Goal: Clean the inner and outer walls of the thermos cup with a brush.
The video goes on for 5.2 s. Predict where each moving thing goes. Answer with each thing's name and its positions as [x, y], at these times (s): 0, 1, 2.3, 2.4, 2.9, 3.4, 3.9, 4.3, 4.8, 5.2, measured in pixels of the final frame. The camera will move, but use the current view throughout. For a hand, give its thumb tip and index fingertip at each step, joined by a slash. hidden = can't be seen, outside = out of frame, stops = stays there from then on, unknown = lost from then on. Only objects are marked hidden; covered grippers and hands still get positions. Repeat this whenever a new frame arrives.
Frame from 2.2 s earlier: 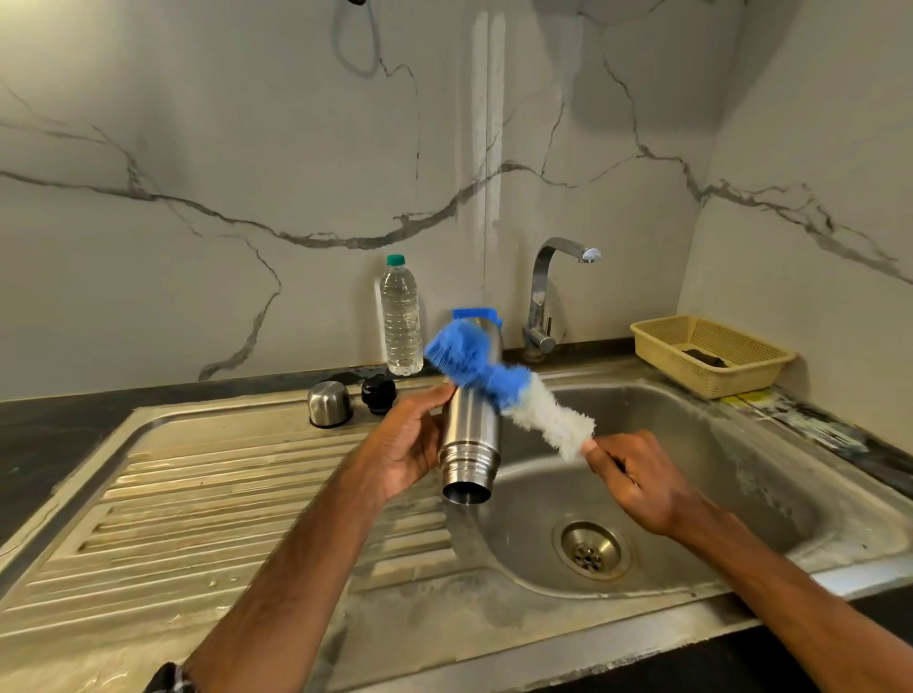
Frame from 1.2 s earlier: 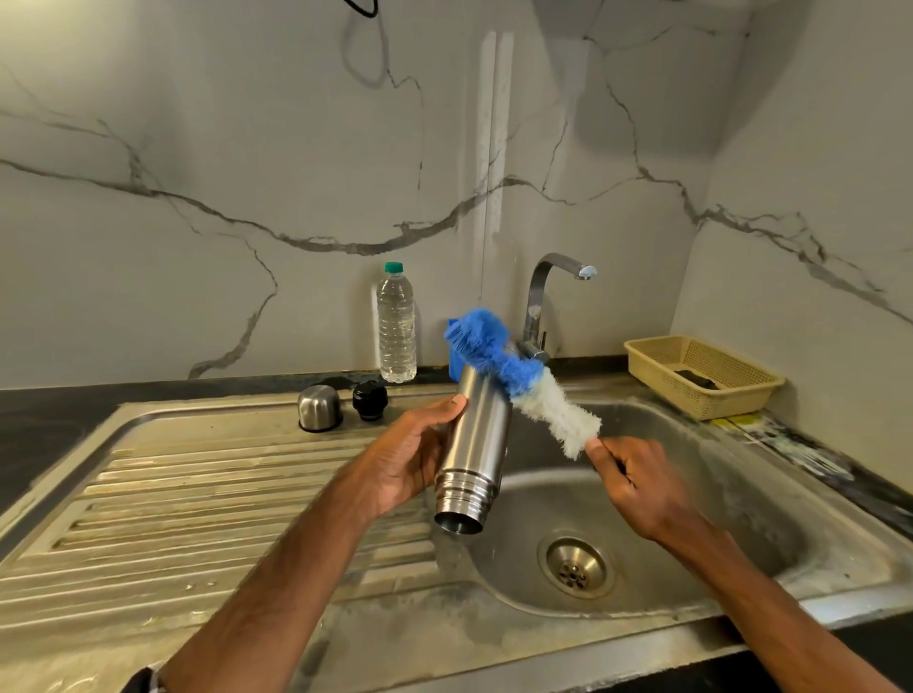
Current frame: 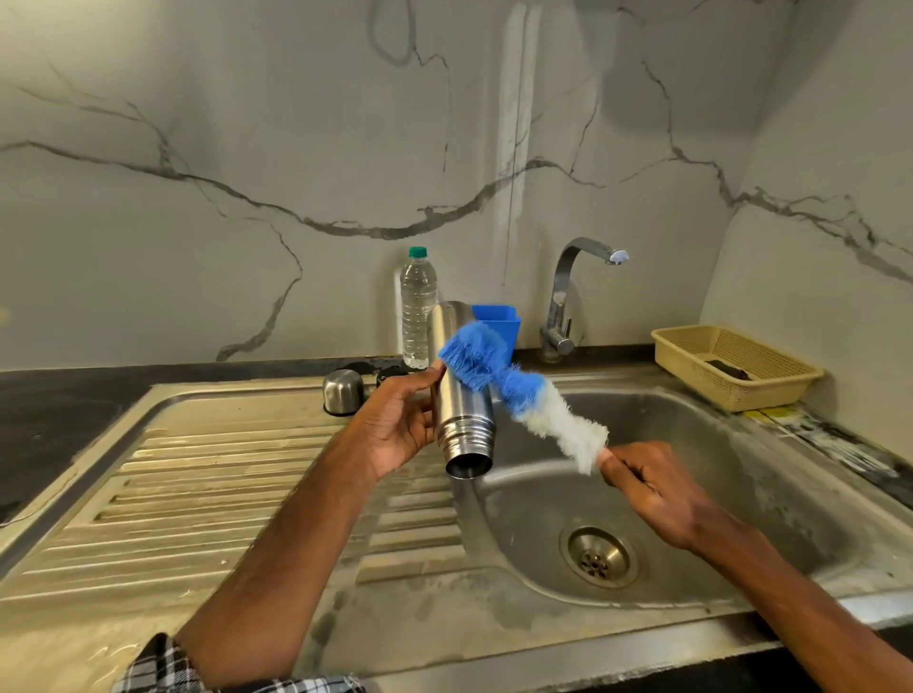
stainless steel thermos: [461, 387] [469, 397] [501, 424] [502, 423] [493, 418] [453, 391] [442, 385] [447, 381] [474, 399] [491, 415]
blue and white bottle brush: [556, 419] [559, 416] [581, 395] [585, 390] [567, 406] [545, 444] [553, 438] [553, 436] [563, 417] [567, 418]
left hand: [444, 381]/[450, 381] [459, 382]/[463, 383] [490, 411]/[505, 403] [493, 412]/[503, 409] [495, 393]/[492, 403] [446, 385]/[459, 388] [441, 382]/[439, 382] [441, 374]/[445, 378] [470, 384]/[470, 384] [494, 394]/[495, 398]
right hand: [595, 453]/[628, 495] [597, 450]/[631, 495] [612, 426]/[639, 473] [614, 425]/[639, 473] [599, 435]/[635, 479] [583, 463]/[622, 507] [595, 459]/[635, 501] [593, 455]/[629, 500] [600, 446]/[633, 492] [601, 443]/[632, 488]

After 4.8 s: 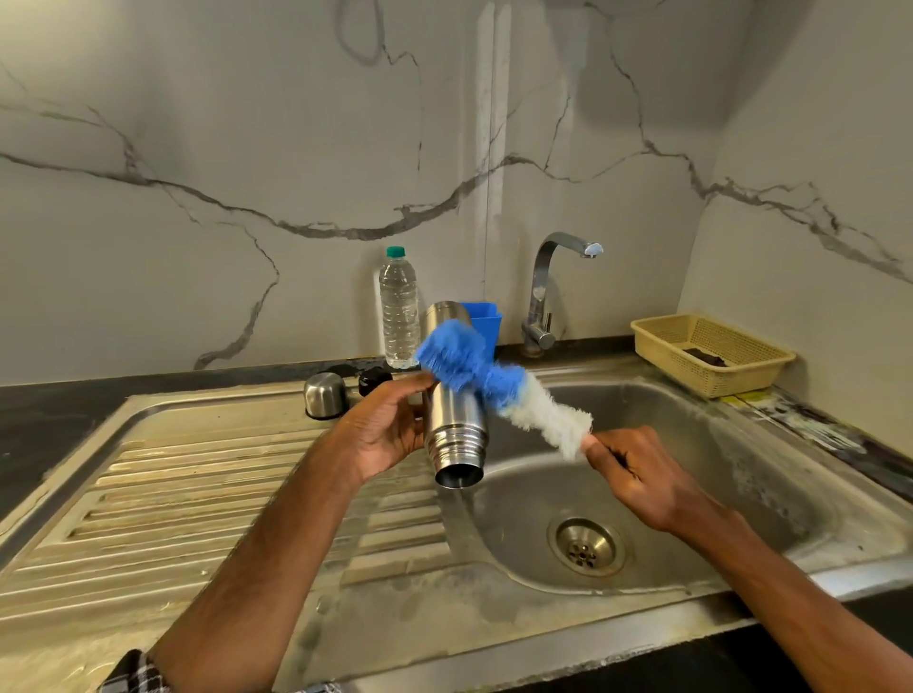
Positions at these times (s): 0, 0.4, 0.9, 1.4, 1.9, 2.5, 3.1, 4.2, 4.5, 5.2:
stainless steel thermos: [454, 396] [471, 411] [479, 421] [481, 426] [485, 427] [459, 400] [448, 395] [478, 394] [482, 400] [492, 402]
blue and white bottle brush: [542, 410] [546, 411] [555, 399] [558, 393] [572, 381] [537, 411] [537, 419] [552, 393] [555, 395] [567, 375]
left hand: [448, 381]/[450, 382] [471, 390]/[475, 394] [478, 401]/[491, 400] [483, 407]/[492, 407] [481, 411]/[491, 412] [451, 387]/[450, 396] [434, 375]/[439, 386] [473, 385]/[474, 387] [478, 392]/[479, 393] [486, 395]/[491, 398]
right hand: [579, 437]/[612, 480] [580, 434]/[612, 477] [587, 425]/[616, 472] [591, 424]/[615, 468] [604, 411]/[626, 456] [574, 435]/[613, 479] [575, 442]/[614, 482] [587, 427]/[613, 470] [589, 425]/[613, 470] [596, 412]/[616, 458]

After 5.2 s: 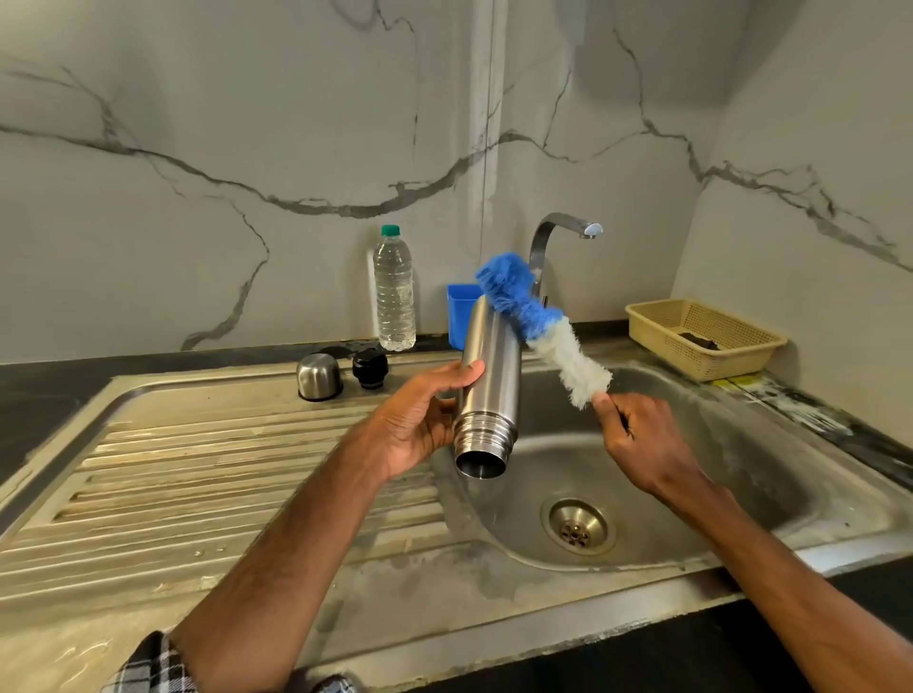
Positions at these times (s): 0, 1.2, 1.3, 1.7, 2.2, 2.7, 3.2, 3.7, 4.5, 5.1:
stainless steel thermos: [491, 383] [482, 377] [471, 373] [434, 357] [454, 365] [455, 361] [481, 375] [491, 385] [485, 396] [452, 366]
blue and white bottle brush: [566, 356] [554, 370] [546, 374] [534, 391] [542, 384] [547, 385] [554, 371] [565, 360] [558, 368] [543, 383]
left hand: [486, 376]/[489, 379] [477, 368]/[485, 379] [466, 362]/[478, 374] [427, 348]/[437, 348] [452, 363]/[455, 363] [458, 365]/[462, 365] [477, 382]/[488, 371] [478, 386]/[496, 376] [488, 381]/[495, 389] [438, 353]/[446, 360]
right hand: [595, 393]/[614, 438] [587, 403]/[608, 447] [578, 407]/[605, 452] [570, 419]/[599, 463] [578, 414]/[605, 457] [575, 409]/[584, 458] [586, 405]/[608, 451] [593, 398]/[613, 442] [593, 403]/[609, 440] [575, 413]/[585, 459]

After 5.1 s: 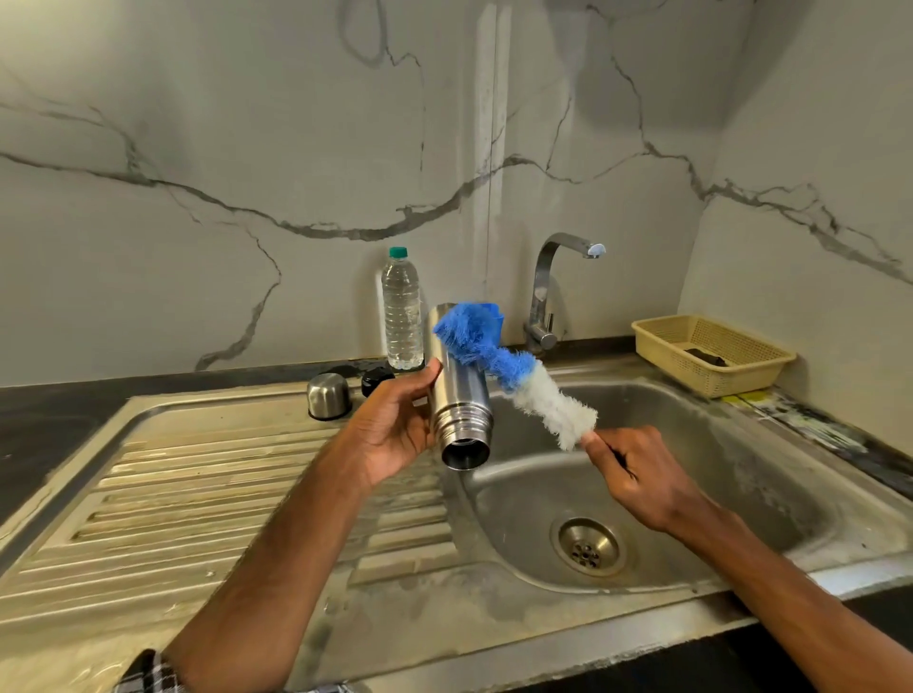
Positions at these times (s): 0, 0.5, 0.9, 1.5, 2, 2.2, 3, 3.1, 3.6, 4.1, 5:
stainless steel thermos: [459, 386] [445, 374] [459, 381] [464, 390] [487, 403] [489, 409] [492, 416] [477, 402] [481, 417] [460, 390] [422, 362]
blue and white bottle brush: [549, 402] [543, 421] [546, 423] [551, 404] [568, 388] [561, 394] [577, 385] [559, 404] [574, 391] [545, 409] [537, 414]
left hand: [445, 373]/[454, 379] [436, 372]/[442, 373] [448, 383]/[459, 374] [466, 378]/[470, 380] [478, 392]/[490, 390] [486, 400]/[493, 391] [493, 394]/[503, 405] [478, 376]/[488, 389] [479, 385]/[491, 397] [448, 373]/[461, 375] [423, 356]/[424, 358]
right hand: [581, 432]/[593, 479] [578, 441]/[613, 482] [582, 441]/[612, 484] [586, 429]/[615, 475] [595, 423]/[614, 468] [592, 426]/[613, 469] [598, 422]/[623, 468] [589, 431]/[620, 478] [601, 427]/[626, 471] [578, 442]/[606, 485] [575, 444]/[601, 484]

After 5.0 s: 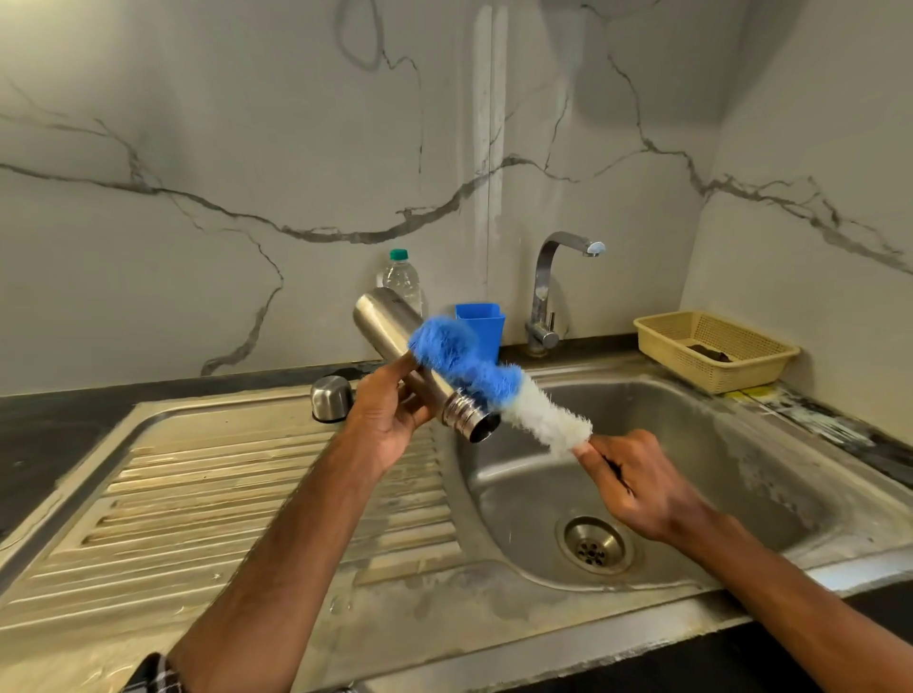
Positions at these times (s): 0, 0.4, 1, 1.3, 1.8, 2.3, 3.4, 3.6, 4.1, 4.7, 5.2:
stainless steel thermos: [424, 363] [409, 364] [432, 357] [419, 348] [406, 357] [385, 353] [414, 373] [423, 372] [399, 349] [410, 370] [387, 375]
blue and white bottle brush: [539, 413] [542, 396] [555, 380] [533, 387] [513, 389] [477, 401] [496, 328] [495, 312] [506, 313] [509, 324] [500, 354]
left hand: [425, 357]/[426, 359] [430, 355]/[422, 355] [439, 349]/[433, 346] [437, 333]/[426, 332] [437, 351]/[403, 362] [416, 344]/[365, 354] [439, 339]/[423, 364] [444, 342]/[434, 362] [426, 336]/[388, 346] [442, 407]/[413, 326] [416, 414]/[387, 334]
right hand: [577, 442]/[604, 482] [577, 431]/[593, 470] [573, 425]/[607, 468] [560, 431]/[593, 464] [519, 424]/[548, 433] [496, 437]/[523, 434] [504, 379]/[496, 415] [505, 365]/[497, 387] [519, 362]/[518, 408] [543, 373]/[522, 402] [523, 398]/[525, 445]

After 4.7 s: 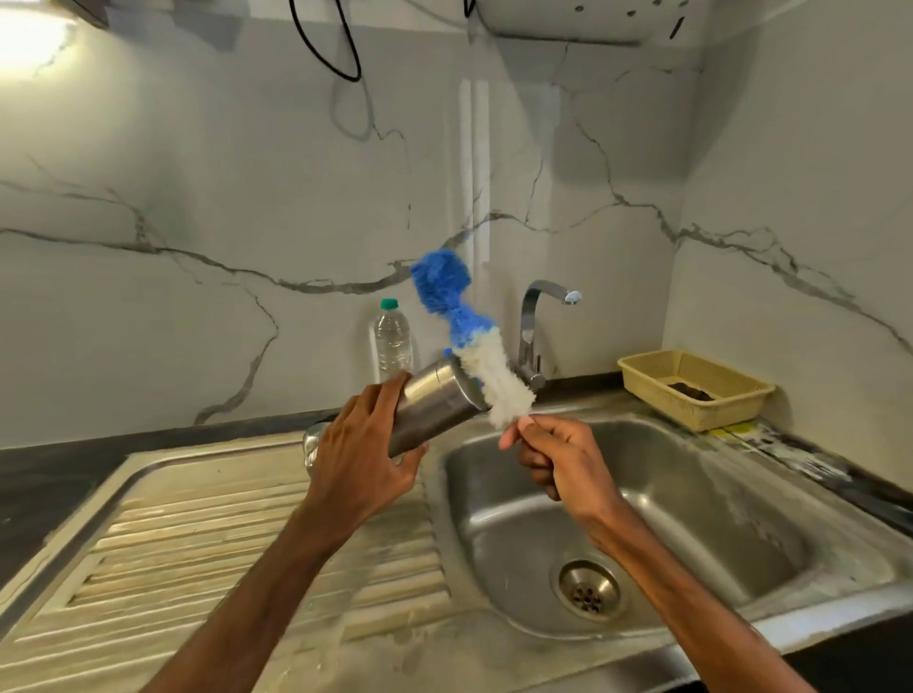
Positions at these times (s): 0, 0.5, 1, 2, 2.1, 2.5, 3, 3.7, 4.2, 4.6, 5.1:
stainless steel thermos: [399, 417] [378, 422] [372, 428] [364, 436] [361, 431] [365, 418] [355, 424] [377, 437] [349, 433] [356, 428] [381, 361]
blue and white bottle brush: [492, 372] [485, 400] [479, 410] [482, 417] [483, 421] [477, 441] [478, 415] [489, 409] [471, 427] [475, 420] [483, 376]
left hand: [431, 452]/[402, 374] [406, 460]/[378, 383] [402, 467]/[380, 391] [374, 476]/[398, 404] [371, 471]/[397, 400] [382, 460]/[388, 381] [389, 457]/[370, 382] [403, 477]/[400, 396] [386, 463]/[368, 388] [387, 460]/[368, 383] [421, 381]/[364, 333]
right hand: [526, 418]/[506, 447] [508, 443]/[511, 490] [505, 451]/[516, 504] [509, 454]/[533, 504] [512, 456]/[540, 504] [505, 469]/[521, 515] [500, 456]/[518, 505] [512, 447]/[527, 496] [494, 464]/[516, 513] [494, 461]/[510, 509] [493, 411]/[485, 451]

